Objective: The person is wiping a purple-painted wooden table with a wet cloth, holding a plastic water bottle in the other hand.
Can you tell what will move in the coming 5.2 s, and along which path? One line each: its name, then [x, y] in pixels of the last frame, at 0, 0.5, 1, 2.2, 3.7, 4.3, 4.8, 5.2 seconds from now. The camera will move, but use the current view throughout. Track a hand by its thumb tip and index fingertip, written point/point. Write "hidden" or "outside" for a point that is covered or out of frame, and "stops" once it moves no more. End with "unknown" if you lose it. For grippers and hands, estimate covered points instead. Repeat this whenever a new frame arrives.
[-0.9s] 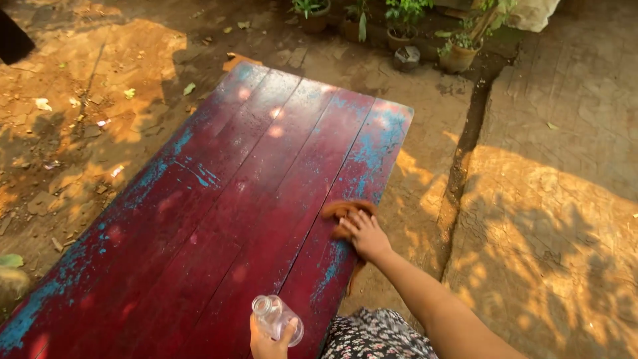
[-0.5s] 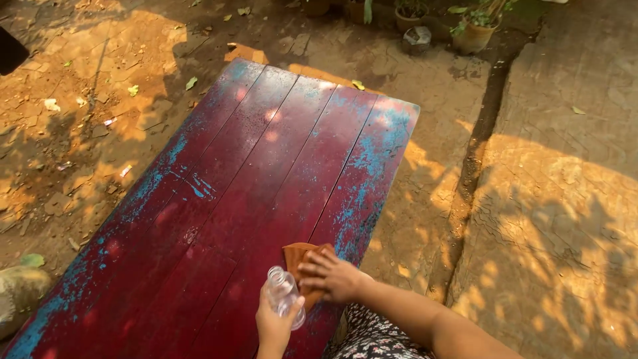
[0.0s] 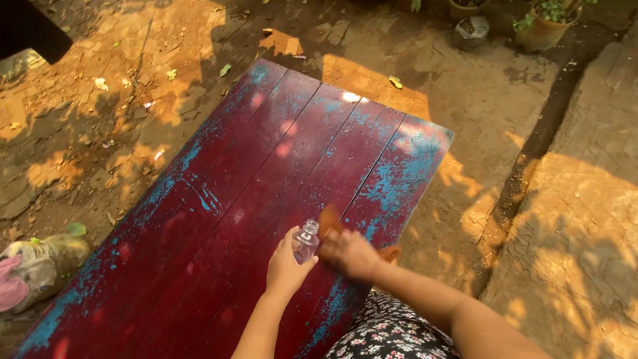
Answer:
orange-brown cloth: [333, 231] [357, 195] [364, 190] [319, 262] [293, 162] [299, 246] [285, 267] [372, 179]
clear plastic bottle: [305, 242] [305, 236] [306, 233] [274, 264] [275, 317] [267, 296] [263, 297] [271, 299]
left hand: [315, 259]/[296, 227] [311, 255]/[295, 227] [309, 254]/[295, 227] [294, 270]/[265, 247] [291, 315]/[262, 294] [287, 299]/[258, 278] [282, 299]/[256, 280] [289, 301]/[263, 281]
right hand: [334, 261]/[324, 247] [361, 218]/[356, 200] [365, 214]/[360, 197] [298, 305]/[289, 292] [291, 190]/[286, 172] [316, 267]/[298, 257] [299, 325]/[279, 294] [354, 215]/[350, 195]

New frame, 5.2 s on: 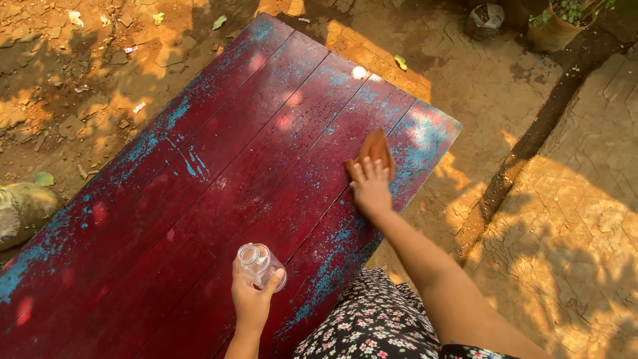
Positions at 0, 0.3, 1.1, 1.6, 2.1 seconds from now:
orange-brown cloth: [373, 158] [310, 241] [360, 196] [345, 213] [341, 195]
clear plastic bottle: [261, 267] [267, 265] [275, 262] [289, 252] [291, 253]
left hand: [280, 271]/[255, 249] [286, 270]/[261, 245] [295, 270]/[270, 241] [306, 259]/[281, 231] [308, 260]/[283, 235]
right hand: [350, 192]/[348, 172] [322, 277]/[306, 263] [362, 213]/[357, 192] [350, 236]/[344, 216] [332, 232]/[326, 209]

